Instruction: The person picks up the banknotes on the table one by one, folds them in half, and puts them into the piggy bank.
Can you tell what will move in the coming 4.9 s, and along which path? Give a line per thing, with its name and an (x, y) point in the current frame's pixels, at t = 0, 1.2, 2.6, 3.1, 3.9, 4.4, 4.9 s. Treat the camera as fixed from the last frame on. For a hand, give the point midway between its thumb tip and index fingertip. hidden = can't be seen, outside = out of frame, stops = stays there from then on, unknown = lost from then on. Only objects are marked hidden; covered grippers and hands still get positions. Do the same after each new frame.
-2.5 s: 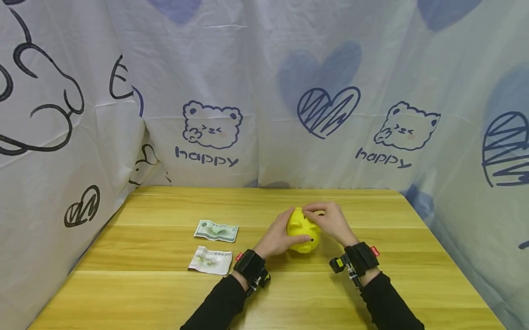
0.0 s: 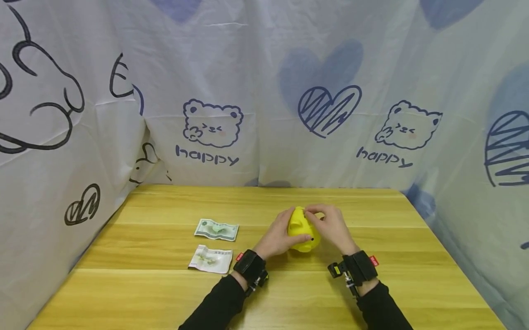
left hand: (300, 217) (284, 223) (253, 233) (245, 233) (224, 236) (217, 242) (212, 245)
right hand: (301, 208) (292, 218) (273, 238) (270, 240) stops

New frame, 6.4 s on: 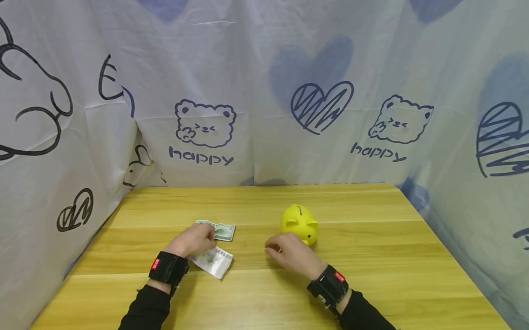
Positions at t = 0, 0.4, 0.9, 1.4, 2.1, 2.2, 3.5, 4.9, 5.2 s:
pale whitish banknote: (212, 261) (219, 259) (228, 253) (235, 246) (245, 237) (246, 237) (260, 228) (264, 227) (265, 226)
left hand: (215, 241) (220, 239) (228, 235) (231, 228) (244, 222) (246, 221) (255, 220) (263, 221) (264, 224)
right hand: (263, 245) (263, 245) (263, 245) (261, 242) (258, 235) (257, 234) (263, 226) stops

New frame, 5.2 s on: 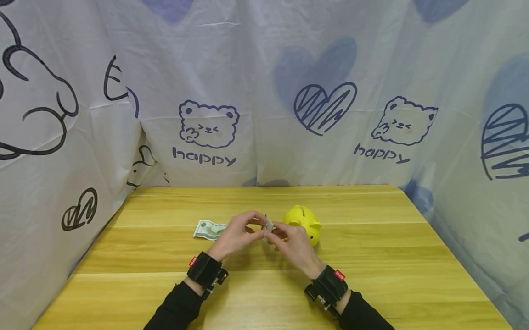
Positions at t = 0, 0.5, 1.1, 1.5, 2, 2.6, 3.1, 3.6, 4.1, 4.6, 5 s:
pale whitish banknote: (268, 226) (268, 228) (265, 230) (266, 232) (267, 234) (268, 235) (268, 237) stops

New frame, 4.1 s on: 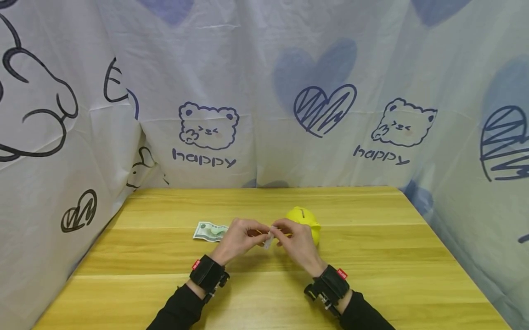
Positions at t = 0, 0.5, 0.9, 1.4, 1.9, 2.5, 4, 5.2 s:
pale whitish banknote: (269, 240) (269, 239) (270, 241) (272, 238) (273, 235) (274, 227) (276, 230) (300, 219)
left hand: (269, 231) (270, 230) (270, 233) (270, 237) (271, 240) (270, 236) (273, 237) (284, 224)
right hand: (268, 225) (269, 225) (269, 224) (272, 222) (274, 221) (268, 225) (267, 232) (290, 222)

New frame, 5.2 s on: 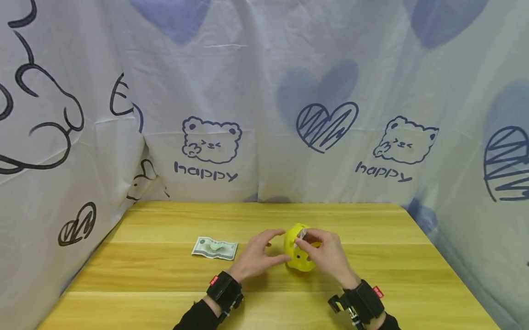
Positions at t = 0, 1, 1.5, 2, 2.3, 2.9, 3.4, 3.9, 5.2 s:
pale whitish banknote: (302, 235) (321, 226) (322, 225) (321, 224) (321, 223) (320, 224) (314, 221) (310, 223) (309, 219)
left hand: (286, 239) (296, 235) (297, 233) stops
right hand: (292, 237) (314, 224) (314, 224) (313, 224) (313, 223) (311, 223) (307, 222) stops

